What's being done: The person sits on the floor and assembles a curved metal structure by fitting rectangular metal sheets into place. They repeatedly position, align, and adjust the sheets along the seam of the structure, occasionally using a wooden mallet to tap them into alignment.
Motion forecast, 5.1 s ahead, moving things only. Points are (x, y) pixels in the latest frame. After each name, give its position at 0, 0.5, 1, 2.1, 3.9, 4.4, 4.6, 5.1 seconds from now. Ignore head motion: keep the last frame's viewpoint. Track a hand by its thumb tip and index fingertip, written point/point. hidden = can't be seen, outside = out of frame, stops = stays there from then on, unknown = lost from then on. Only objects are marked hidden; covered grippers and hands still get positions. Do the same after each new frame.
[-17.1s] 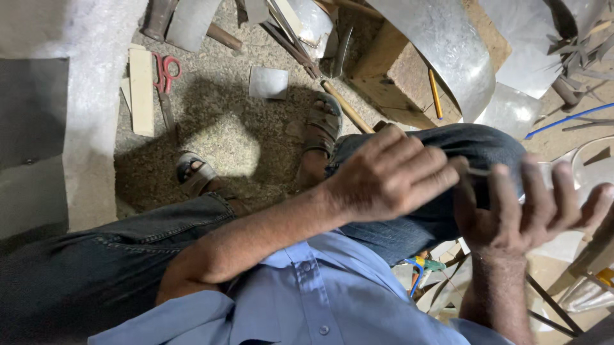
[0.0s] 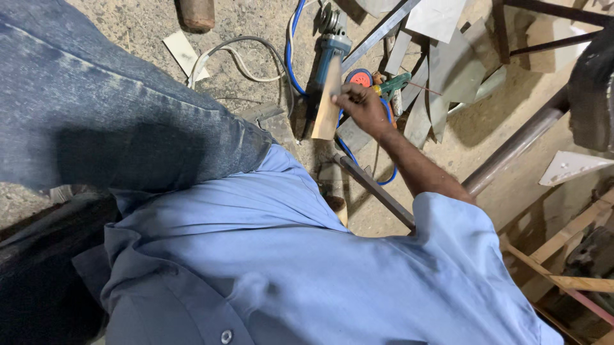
tapered sheet metal strip: (328, 100) (415, 43) (395, 43) hidden hidden hidden hidden hidden
right hand: (334, 102)/(334, 100) (419, 46)/(424, 42) (346, 74)/(345, 60) outside unknown

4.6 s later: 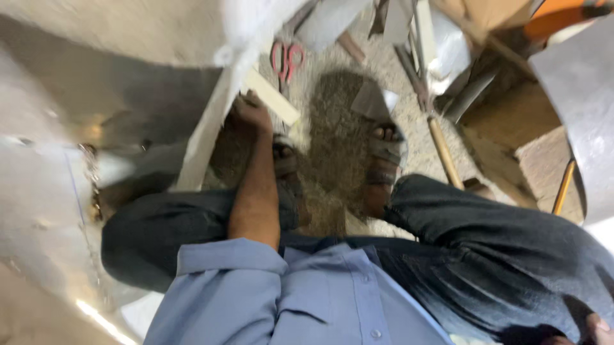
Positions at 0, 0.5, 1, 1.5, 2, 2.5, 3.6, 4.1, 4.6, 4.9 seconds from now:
long cream wooden slat: (272, 97) (277, 89) (285, 87) (297, 72) (311, 95) (311, 108) stops
short cream wooden block: hidden hidden (261, 70) (261, 70) (293, 63) stops
wide cream wooden block: hidden hidden hidden hidden hidden hidden (275, 54) (353, 68) (391, 120) (379, 100)
left hand: (253, 85)/(241, 88) (267, 89)/(262, 79) (271, 77)/(253, 75) (279, 64)/(268, 74) (310, 84)/(303, 82) (318, 76)/(290, 72) (267, 52)/(262, 25) (347, 42)/(322, 13) (354, 69)/(365, 59) (310, 46)/(335, 50)

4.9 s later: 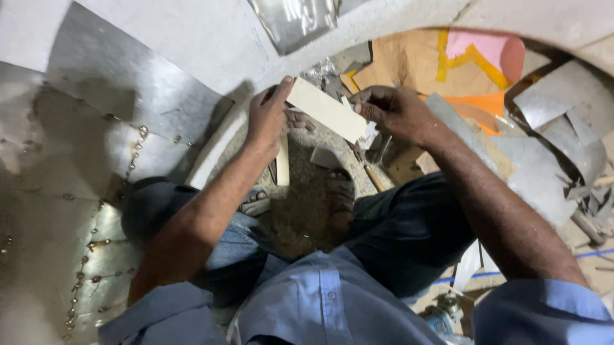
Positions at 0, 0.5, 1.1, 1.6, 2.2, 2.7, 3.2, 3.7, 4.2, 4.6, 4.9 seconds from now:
wide cream wooden block: (326, 109) outside outside outside outside outside outside outside hidden hidden hidden
polished rectangular metal sheet: (297, 19) (297, 19) outside outside outside outside outside outside outside outside outside
left hand: (288, 81)/(300, 91) outside outside (143, 17)/outside (140, 20)/outside (140, 12)/outside (147, 2)/outside outside outside outside outside
right hand: (359, 105)/(357, 105) (342, 21)/(353, 17) (311, 47)/(319, 51) (326, 45)/(306, 45) (326, 47)/(307, 55) (325, 39)/(306, 53) (327, 39)/(308, 41) (329, 36)/(310, 40) (330, 38)/(310, 40) stops

